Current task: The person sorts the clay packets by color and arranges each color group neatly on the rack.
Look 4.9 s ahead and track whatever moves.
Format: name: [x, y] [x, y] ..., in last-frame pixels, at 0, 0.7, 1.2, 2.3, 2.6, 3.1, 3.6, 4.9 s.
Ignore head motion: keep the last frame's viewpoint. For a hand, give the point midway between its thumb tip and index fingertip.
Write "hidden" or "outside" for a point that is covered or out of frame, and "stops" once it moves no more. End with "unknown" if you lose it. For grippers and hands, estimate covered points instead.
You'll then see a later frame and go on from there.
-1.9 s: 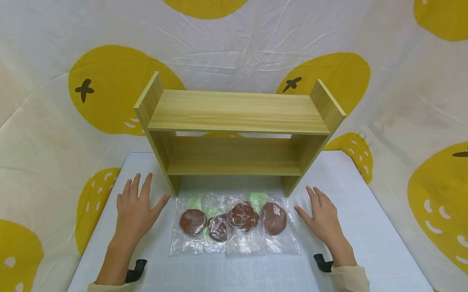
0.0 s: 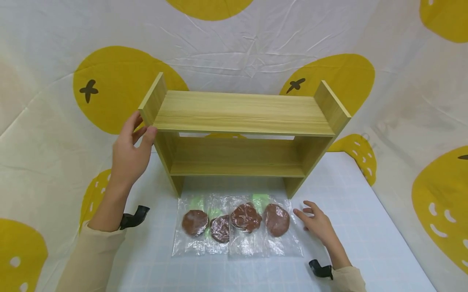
brown clay in clear packet: [279, 223] [279, 223] [279, 223] [279, 224] [279, 223] [280, 223] [279, 222] [251, 211]
right hand: [300, 209] [294, 210] [296, 211] [296, 220] [296, 218] [290, 219] [289, 221] [264, 209]

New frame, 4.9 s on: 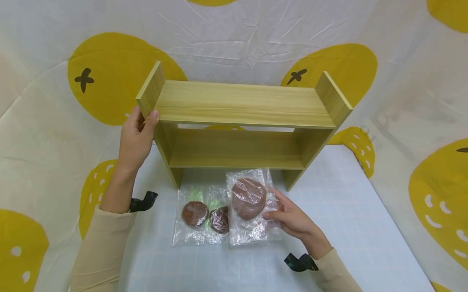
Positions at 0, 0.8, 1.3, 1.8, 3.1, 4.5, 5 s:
brown clay in clear packet: [251, 204] [215, 189] [195, 185] [190, 178] [188, 169] [190, 149] [191, 148]
right hand: [263, 201] [225, 187] [204, 184] [197, 184] [191, 204] [194, 173] [194, 176]

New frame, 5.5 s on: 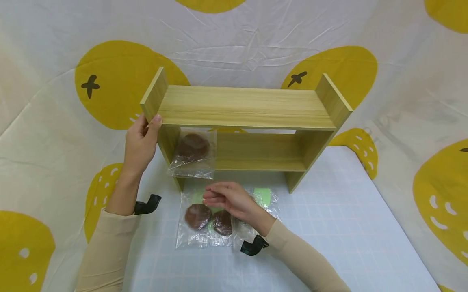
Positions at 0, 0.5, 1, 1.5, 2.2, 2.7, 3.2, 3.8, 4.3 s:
right hand: [207, 190] [229, 194] [252, 195] [265, 201] [267, 206] [265, 209] [261, 209] [259, 211] [260, 217]

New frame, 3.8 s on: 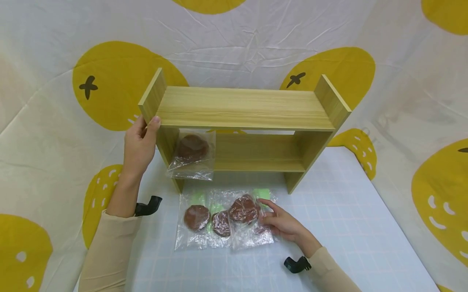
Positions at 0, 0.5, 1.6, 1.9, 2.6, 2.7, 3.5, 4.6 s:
lumpy brown clay in clear packet: [246, 216] [246, 216] [245, 216] [245, 215] [244, 212] [245, 211] [242, 191] [235, 170]
right hand: [259, 212] [259, 218] [260, 218] [260, 218] [260, 213] [261, 211] [257, 193] [248, 180]

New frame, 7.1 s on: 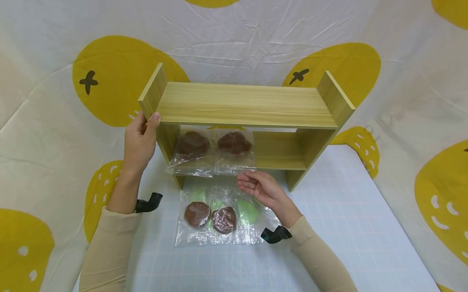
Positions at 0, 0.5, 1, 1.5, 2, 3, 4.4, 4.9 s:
right hand: [244, 175] [244, 174] [245, 178] [250, 187] [254, 200] [252, 217] [242, 224] [242, 219]

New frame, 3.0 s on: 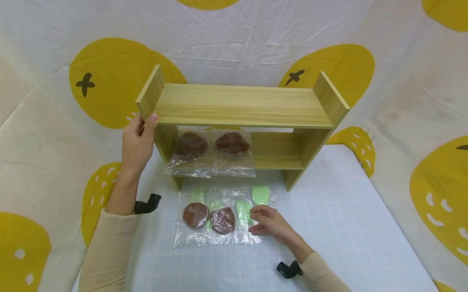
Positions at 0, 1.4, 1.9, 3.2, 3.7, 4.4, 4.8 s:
brown clay in clear packet: [223, 218] [223, 218] [223, 217] [225, 214] [233, 213] [251, 213] [262, 210]
right hand: [250, 217] [240, 225] [240, 219] [235, 218] [245, 215] [265, 214] [279, 212]

